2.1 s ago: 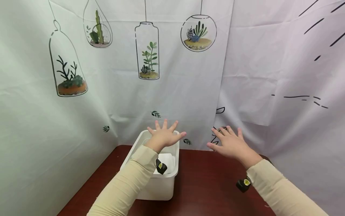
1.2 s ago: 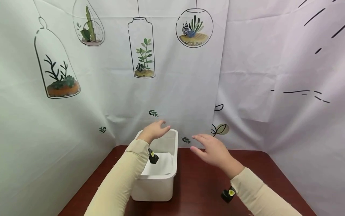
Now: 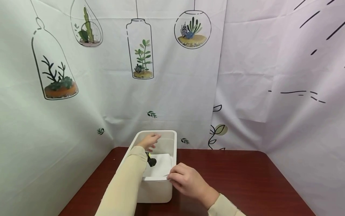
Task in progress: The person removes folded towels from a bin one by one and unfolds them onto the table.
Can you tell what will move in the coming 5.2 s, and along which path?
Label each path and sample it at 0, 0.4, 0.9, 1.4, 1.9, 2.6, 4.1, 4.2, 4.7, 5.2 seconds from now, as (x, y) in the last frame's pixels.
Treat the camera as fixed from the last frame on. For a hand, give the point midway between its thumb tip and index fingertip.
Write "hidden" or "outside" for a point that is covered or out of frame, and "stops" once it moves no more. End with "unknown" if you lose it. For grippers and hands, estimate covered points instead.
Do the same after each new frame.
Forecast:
white towel: (158, 166) (158, 166) (158, 166) (158, 166) (158, 166) (160, 164) hidden (160, 165) (159, 162) (159, 158)
left hand: (156, 138) (154, 139) (153, 149) unknown

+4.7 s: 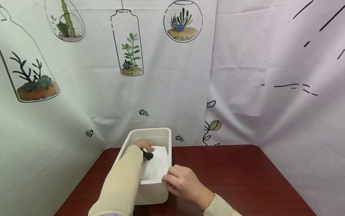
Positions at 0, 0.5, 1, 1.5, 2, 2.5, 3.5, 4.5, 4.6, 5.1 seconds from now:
white towel: (153, 164) (152, 160) (151, 151) (149, 141) (153, 130) (164, 125) (192, 134) (202, 135) (202, 135) (205, 138)
left hand: (150, 152) (150, 146) (148, 136) (146, 125) (149, 111) (159, 104) (187, 111) (189, 114) (189, 114) (191, 116)
right hand: (164, 182) (164, 181) (163, 182) (164, 173) (176, 137) (186, 120) (199, 111) (208, 110) (209, 110) (213, 112)

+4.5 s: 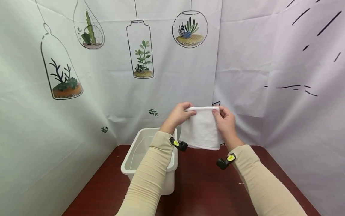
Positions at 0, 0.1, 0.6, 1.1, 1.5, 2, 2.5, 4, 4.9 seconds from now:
white towel: (202, 128) (202, 128) (204, 129) (211, 139) (213, 160) (212, 178) (213, 175) (211, 183) (211, 185)
left hand: (194, 113) (194, 112) (196, 114) (202, 123) (205, 143) (204, 162) (204, 156) (203, 181) (193, 177)
right hand: (212, 109) (212, 109) (216, 110) (224, 118) (225, 138) (221, 158) (221, 157) (212, 179) (210, 180)

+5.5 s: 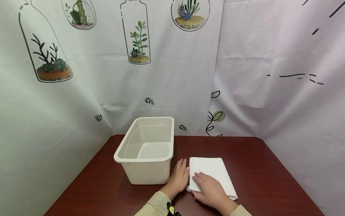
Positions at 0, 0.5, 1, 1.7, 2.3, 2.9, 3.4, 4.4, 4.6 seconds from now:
white towel: (210, 176) (211, 176) (211, 177) (217, 176) (230, 177) (232, 179) (233, 180) (230, 178) (230, 178)
right hand: (191, 187) (196, 182) (208, 172) (231, 168) (258, 171) (274, 187) (270, 178) (251, 173) (255, 174)

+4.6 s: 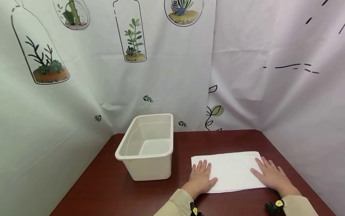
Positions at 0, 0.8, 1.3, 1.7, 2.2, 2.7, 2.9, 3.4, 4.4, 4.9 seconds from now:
white towel: (230, 171) (228, 177) (228, 178) (228, 178) (228, 178) (229, 178) (228, 177) (227, 169) (224, 162) (223, 166)
left hand: (213, 173) (209, 180) (202, 194) (195, 195) (196, 188) (194, 177) (193, 171) (191, 149) (189, 134) (191, 139)
right hand: (254, 165) (261, 179) (267, 192) (268, 193) (268, 194) (266, 184) (267, 174) (261, 149) (257, 134) (254, 140)

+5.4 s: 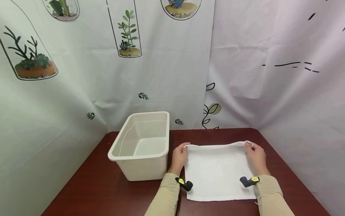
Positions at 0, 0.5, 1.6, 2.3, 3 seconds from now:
white towel: (219, 168) (215, 164) (216, 163) (216, 162) (211, 158)
left hand: (186, 146) (179, 136) (199, 155) unknown
right hand: (247, 145) (240, 130) (220, 152) (229, 155) (224, 150)

